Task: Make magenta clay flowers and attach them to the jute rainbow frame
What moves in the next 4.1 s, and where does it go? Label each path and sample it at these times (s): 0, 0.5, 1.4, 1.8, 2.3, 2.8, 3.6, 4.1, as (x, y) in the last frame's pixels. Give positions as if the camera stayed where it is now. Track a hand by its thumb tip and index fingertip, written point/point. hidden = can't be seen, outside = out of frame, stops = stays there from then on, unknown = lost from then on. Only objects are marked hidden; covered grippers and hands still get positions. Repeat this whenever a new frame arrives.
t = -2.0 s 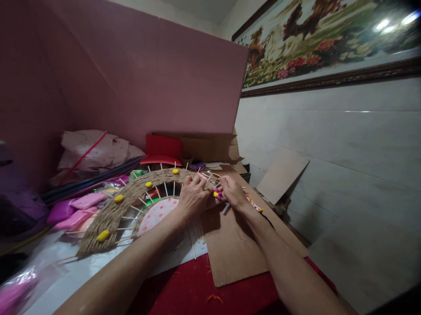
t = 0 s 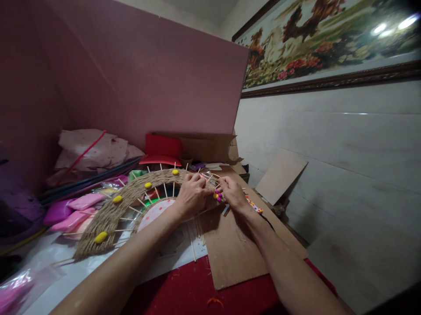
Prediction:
magenta clay lump: hidden hidden hidden hidden hidden hidden (181, 222) (179, 232)
left hand: (209, 191)/(215, 192) (207, 195)/(210, 195) (211, 195)/(213, 194) (210, 194)/(212, 193) (218, 199)/(221, 191) (214, 196)/(218, 192) (184, 204)/(187, 198) (178, 219)/(185, 222)
right hand: (219, 179)/(217, 185) (220, 179)/(217, 184) (218, 181)/(216, 183) (219, 181)/(217, 183) (220, 180)/(216, 183) (220, 180)/(216, 183) (195, 216)/(190, 210) (183, 230)/(178, 228)

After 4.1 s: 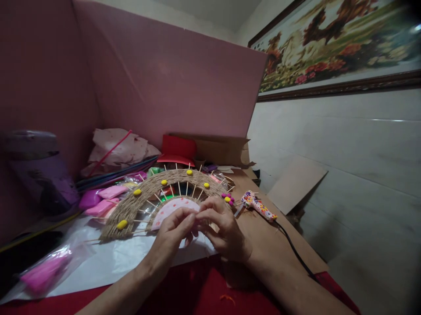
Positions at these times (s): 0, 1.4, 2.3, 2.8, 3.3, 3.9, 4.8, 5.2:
small magenta clay petal: hidden hidden (206, 207) (198, 220) (202, 210) (198, 219) stops
magenta clay lump: (195, 226) (184, 222) (182, 234) (181, 234) (181, 233) (182, 236) (183, 242) (183, 240)
left hand: (195, 213)/(201, 218) (197, 221)/(190, 222) (193, 213)/(192, 223) (198, 217)/(195, 231) (192, 213)/(189, 220) (198, 217)/(198, 227) (195, 214)/(193, 232) (193, 213)/(194, 233)
right hand: (199, 225)/(194, 222) (197, 228)/(195, 226) (207, 209)/(206, 208) (199, 224)/(195, 217) (206, 213)/(205, 214) (201, 220)/(199, 217) (200, 222)/(194, 217) (200, 222)/(195, 218)

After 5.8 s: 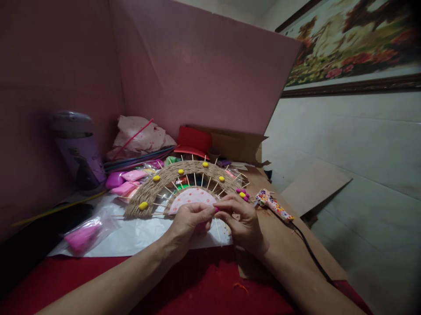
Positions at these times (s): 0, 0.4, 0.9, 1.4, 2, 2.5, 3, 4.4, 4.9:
small magenta clay petal: (216, 209) (216, 209) (216, 211) (217, 210) (217, 211) (217, 209) (216, 210) (217, 210) (217, 191)
left hand: (217, 206)/(212, 220) (215, 203)/(210, 222) (216, 205)/(211, 220) (216, 205)/(211, 218) (217, 207)/(212, 220) (217, 206)/(212, 219) (215, 205)/(213, 217) (217, 207)/(214, 218) (215, 185)/(218, 197)
right hand: (217, 212)/(214, 208) (217, 212)/(215, 209) (216, 213)/(214, 209) (218, 213)/(216, 210) (217, 214)/(214, 210) (218, 213)/(216, 209) (218, 213)/(216, 210) (217, 217)/(216, 211) (226, 226)/(215, 243)

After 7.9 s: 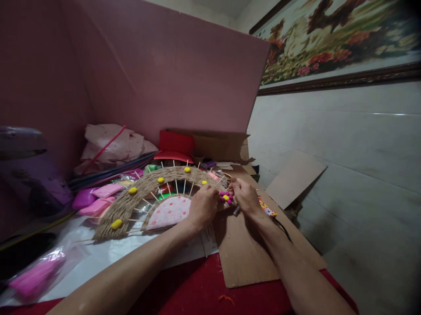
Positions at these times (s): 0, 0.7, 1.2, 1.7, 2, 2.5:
left hand: (219, 194)/(219, 198) (216, 203)/(219, 201) stops

